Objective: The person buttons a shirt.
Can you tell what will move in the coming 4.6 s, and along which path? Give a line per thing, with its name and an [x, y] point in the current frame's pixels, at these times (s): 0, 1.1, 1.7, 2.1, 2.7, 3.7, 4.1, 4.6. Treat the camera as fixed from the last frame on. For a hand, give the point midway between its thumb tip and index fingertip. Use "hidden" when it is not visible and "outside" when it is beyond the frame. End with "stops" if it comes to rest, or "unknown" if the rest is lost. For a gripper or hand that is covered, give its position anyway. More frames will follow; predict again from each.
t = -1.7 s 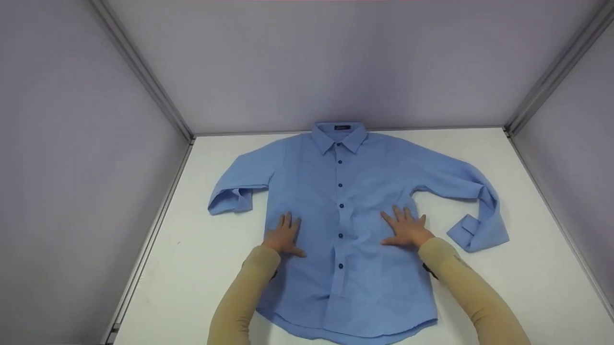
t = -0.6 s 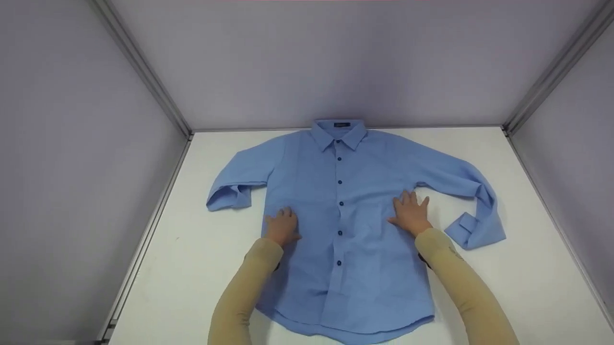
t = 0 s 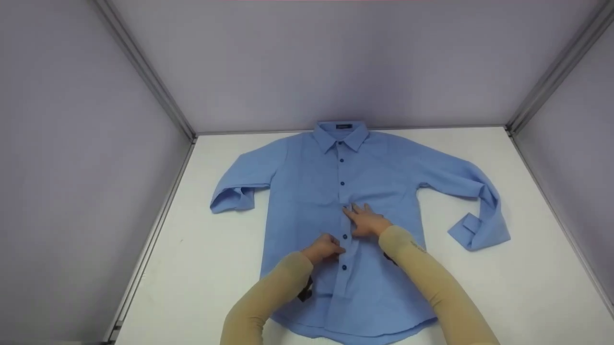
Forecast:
left hand: [339, 251] [278, 250] [262, 261] [263, 289] [261, 298] [261, 309] [265, 306] [267, 313]
right hand: [347, 221] [403, 229] [425, 237] [423, 260] [421, 282] [442, 306] [429, 308] [430, 309]

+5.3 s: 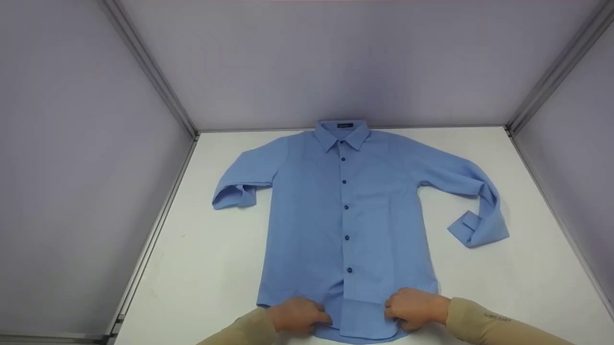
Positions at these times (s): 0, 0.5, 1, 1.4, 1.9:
left hand: [321, 327] [340, 321] [325, 278] [297, 239] [295, 231]
right hand: [399, 320] [381, 270] [385, 234] [385, 229] [385, 222]

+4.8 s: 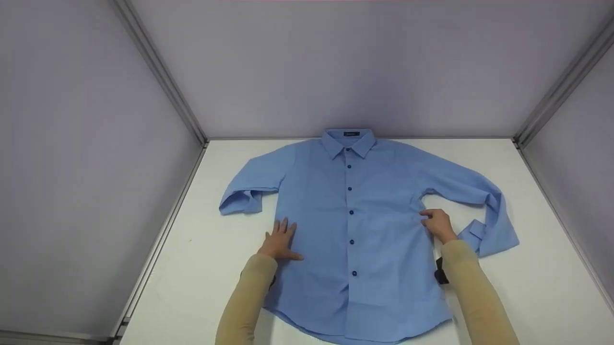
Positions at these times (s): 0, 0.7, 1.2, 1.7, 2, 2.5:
right hand: [420, 216] [420, 234] [425, 243] [432, 251] [433, 263] [436, 263]

